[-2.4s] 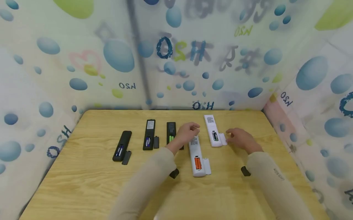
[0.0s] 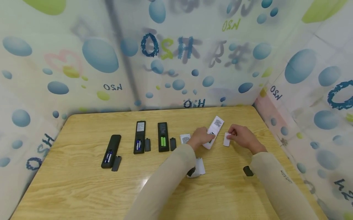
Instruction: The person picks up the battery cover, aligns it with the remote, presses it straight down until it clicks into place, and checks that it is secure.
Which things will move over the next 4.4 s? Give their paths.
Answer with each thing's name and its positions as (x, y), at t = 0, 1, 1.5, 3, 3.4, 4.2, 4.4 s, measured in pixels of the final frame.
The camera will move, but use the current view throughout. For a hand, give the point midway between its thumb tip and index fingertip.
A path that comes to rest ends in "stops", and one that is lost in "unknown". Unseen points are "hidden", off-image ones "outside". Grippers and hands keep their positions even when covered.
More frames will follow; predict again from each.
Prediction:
white remote with dark batteries: (213, 131) (205, 123) (191, 121) (172, 144) stops
white battery cover: (227, 139) (223, 139) (213, 138) (189, 152) (183, 155) (172, 157) (172, 158)
left hand: (208, 135) (199, 125) (185, 123) (166, 142) (164, 142) stops
right hand: (226, 136) (221, 135) (211, 134) (185, 149) (180, 152) (168, 156) (168, 156)

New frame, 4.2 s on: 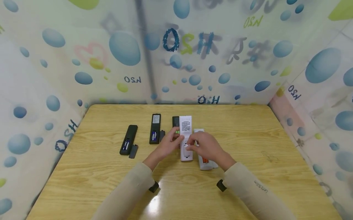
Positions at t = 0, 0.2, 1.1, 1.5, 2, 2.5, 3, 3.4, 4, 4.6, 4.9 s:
right hand: (184, 148) (184, 148) (185, 149) (185, 149) (188, 145) (189, 142) (188, 143) stops

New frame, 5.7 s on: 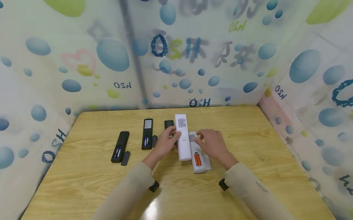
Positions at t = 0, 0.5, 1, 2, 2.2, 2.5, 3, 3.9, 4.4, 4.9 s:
white remote with dark batteries: (183, 137) (204, 136) (220, 137) (221, 139) (221, 140) (218, 142) stops
left hand: (177, 129) (198, 129) (215, 135) (217, 141) (216, 142) (213, 137) (196, 130) (186, 147) (192, 143) (195, 143)
right hand: (192, 137) (219, 133) (233, 132) (230, 133) (229, 133) (229, 131) (217, 139) (203, 158) stops

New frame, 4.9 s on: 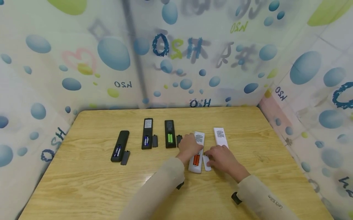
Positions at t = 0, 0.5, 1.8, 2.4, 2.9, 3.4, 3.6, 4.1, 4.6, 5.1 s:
white remote with orange batteries: (197, 152) (199, 152) (185, 145) (178, 146) stops
white battery cover: (207, 163) (208, 163) (202, 156) (191, 155) (183, 156) (180, 156) (179, 156) (178, 159) stops
left hand: (195, 143) (197, 143) (180, 132) (173, 134) stops
right hand: (203, 160) (204, 160) (199, 151) (187, 150) (181, 151) (176, 152) stops

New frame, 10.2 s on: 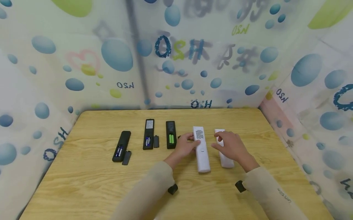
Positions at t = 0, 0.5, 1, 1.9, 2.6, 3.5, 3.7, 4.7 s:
white remote with orange batteries: (201, 149) (207, 146) (206, 145) (200, 142) stops
left hand: (196, 137) (200, 137) (199, 137) (196, 135) (170, 124) (164, 126) (165, 127) (167, 130)
right hand: (211, 141) (212, 141) (209, 142) (208, 142) (191, 143) (179, 141) stops

